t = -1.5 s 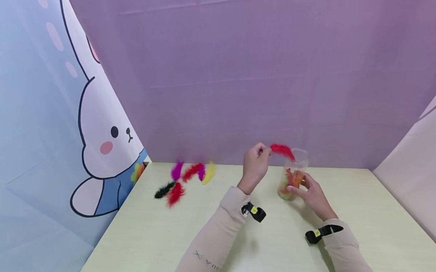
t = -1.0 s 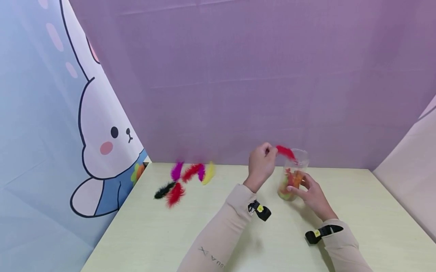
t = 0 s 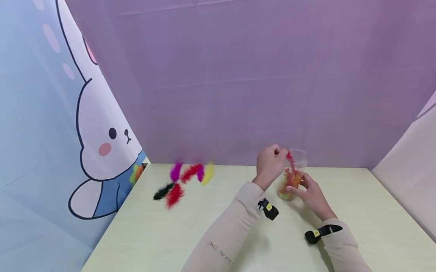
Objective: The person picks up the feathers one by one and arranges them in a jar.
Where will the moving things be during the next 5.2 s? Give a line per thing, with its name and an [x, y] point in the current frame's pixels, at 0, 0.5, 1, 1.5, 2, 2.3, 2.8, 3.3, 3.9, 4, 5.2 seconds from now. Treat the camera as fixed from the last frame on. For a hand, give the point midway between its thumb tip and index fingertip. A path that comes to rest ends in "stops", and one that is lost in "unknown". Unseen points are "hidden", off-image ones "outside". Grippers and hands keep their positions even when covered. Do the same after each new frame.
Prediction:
red feather: [292, 161] [290, 168] [288, 178] stops
left hand: [283, 155] [288, 155] [287, 156] [271, 162] [239, 172] [223, 174] [206, 178] [198, 185] [199, 188] [199, 188] [203, 175]

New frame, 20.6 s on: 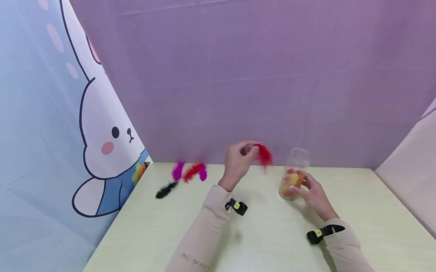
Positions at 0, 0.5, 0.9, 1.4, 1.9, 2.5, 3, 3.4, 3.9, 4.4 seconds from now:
fluffy red feather: [264, 155] [277, 146] [286, 143] [293, 140] [297, 143] [296, 154] [293, 159] [293, 163] stops
left hand: [258, 146] [270, 139] [278, 136] [285, 134] [289, 137] [291, 146] [291, 151] [292, 153] [290, 152] [274, 159]

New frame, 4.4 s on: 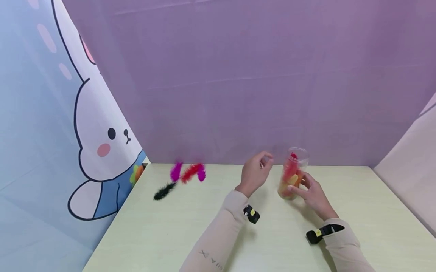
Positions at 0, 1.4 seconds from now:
left hand: [272, 159] [201, 182]

